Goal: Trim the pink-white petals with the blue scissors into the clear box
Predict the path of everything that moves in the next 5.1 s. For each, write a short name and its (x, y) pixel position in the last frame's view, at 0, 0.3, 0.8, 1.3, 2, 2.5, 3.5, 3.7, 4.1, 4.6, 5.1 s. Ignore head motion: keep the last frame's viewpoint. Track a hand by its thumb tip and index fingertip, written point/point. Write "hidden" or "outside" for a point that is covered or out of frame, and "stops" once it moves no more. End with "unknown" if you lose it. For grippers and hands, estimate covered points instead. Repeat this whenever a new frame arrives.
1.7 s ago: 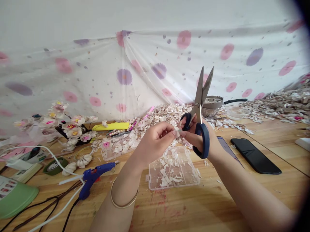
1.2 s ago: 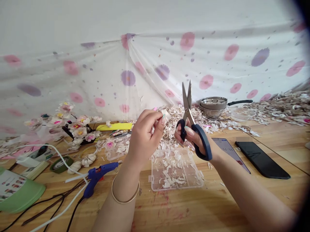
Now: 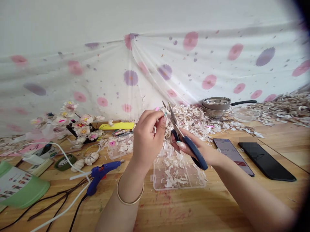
blue-handled scissors: (177, 128) (177, 129) (177, 128) (176, 128) (177, 128) (177, 129) (194, 115) (194, 116) (201, 114) (205, 112) (194, 117)
small pink-white petal: (166, 113) (165, 112) (165, 112) (164, 112) (162, 113) (162, 113) (178, 138) (184, 141) (183, 137) (181, 130) (179, 137)
left hand: (165, 118)/(167, 119) (165, 117)/(166, 119) (165, 117)/(166, 119) (166, 116)/(164, 119) (166, 116)/(162, 119) (165, 116)/(161, 119) (179, 139)/(177, 140) (183, 146)/(183, 147) (184, 144)/(184, 146) (177, 133)/(177, 137) (177, 138)/(174, 143)
right hand: (176, 144)/(175, 144) (179, 145)/(176, 144) (177, 144)/(177, 144) (176, 145)/(180, 145) (176, 143)/(182, 145) (177, 143)/(184, 145) (186, 128)/(192, 133) (183, 137)/(188, 132) (183, 132)/(191, 128) (184, 128)/(194, 125) (179, 140)/(187, 132)

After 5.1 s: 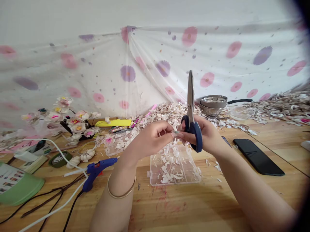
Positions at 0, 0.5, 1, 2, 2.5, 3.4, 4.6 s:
blue-handled scissors: (191, 113) (196, 111) (181, 125) (177, 128) (178, 130) (182, 132) (186, 132)
small pink-white petal: (176, 133) (175, 128) (159, 114) stops
left hand: (174, 134)/(171, 139) (170, 126)/(171, 130) (155, 116)/(156, 117) (159, 118)/(160, 119) (158, 117)/(160, 120) (161, 117)/(159, 123) (161, 117)/(159, 123)
right hand: (176, 136)/(184, 129) (178, 131)/(185, 128) (191, 146)/(180, 142) (188, 149)/(178, 145) (188, 149)/(180, 147) (186, 149)/(190, 145) (190, 146)/(195, 142)

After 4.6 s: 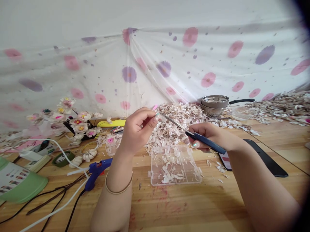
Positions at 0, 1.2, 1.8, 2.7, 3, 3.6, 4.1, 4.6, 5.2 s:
blue-handled scissors: (187, 132) (200, 120) (188, 135) (188, 134) (190, 135) (192, 121) (210, 105) (201, 108) (203, 107)
small pink-white petal: (160, 116) (163, 116) (171, 126) (173, 128) (173, 128) (173, 127) (182, 119) (182, 124) (182, 123)
left hand: (162, 117)/(160, 123) (163, 117)/(164, 126) (169, 125)/(168, 133) (169, 126)/(170, 133) (169, 127)/(171, 133) (172, 127)/(171, 134) (181, 124)/(186, 120) (181, 124)/(178, 128) (184, 126)/(180, 129)
right hand: (190, 146)/(196, 142) (206, 138)/(193, 136) (198, 152)/(188, 144) (190, 148)/(193, 145) (191, 150)/(194, 145) (189, 134)/(194, 134) (183, 119)/(194, 117) (181, 128)/(191, 121) (182, 127)/(192, 118)

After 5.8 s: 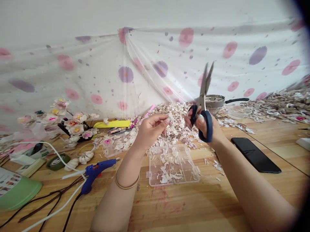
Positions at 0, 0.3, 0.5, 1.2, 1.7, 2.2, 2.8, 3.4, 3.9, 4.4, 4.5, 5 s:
blue-handled scissors: (202, 105) (187, 118) (177, 127) (174, 126) (173, 126) (173, 126) (175, 126) (192, 114) (227, 90) (222, 91) stops
small pink-white petal: (170, 117) (163, 115) (164, 114) (164, 114) (162, 115) (160, 115) (160, 115) (150, 116) (127, 128) hidden hidden hidden
left hand: (172, 120)/(170, 120) (164, 116)/(164, 116) (164, 117)/(164, 116) (165, 117)/(164, 117) (162, 117)/(162, 118) (160, 116)/(161, 119) (158, 117)/(159, 120) (149, 118)/(151, 117) (125, 128)/(126, 131) (116, 135)/(115, 139) (115, 134)/(114, 137) (134, 125)/(136, 126)

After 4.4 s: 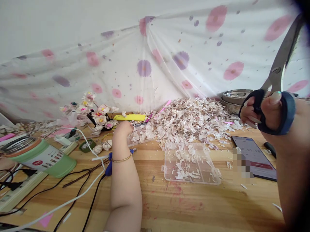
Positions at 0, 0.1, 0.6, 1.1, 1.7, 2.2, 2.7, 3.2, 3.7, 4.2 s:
blue-handled scissors: (275, 80) (273, 80) (269, 83) (268, 88) (269, 89) (280, 85) (286, 80) (284, 80) (275, 84) (269, 86)
clear plastic box: (190, 164) (190, 164) (190, 164) (190, 164) (192, 173) (193, 178) (190, 175) stops
left hand: (134, 128)/(132, 131) (132, 127)/(132, 130) (151, 119)/(152, 120) (178, 138)/(177, 138) (190, 145)/(190, 141) (186, 141)/(189, 140) (180, 131)/(182, 124) (176, 129)/(181, 131) (181, 130)/(185, 124) (179, 132)/(180, 129)
right hand: (264, 91)/(262, 115) (261, 93)/(258, 116) (249, 95)/(248, 111) (242, 99)/(252, 113) (242, 100)/(257, 113) (248, 99)/(263, 111) (253, 95)/(262, 113) (253, 93)/(262, 114) (247, 97)/(257, 117) (240, 101)/(254, 115)

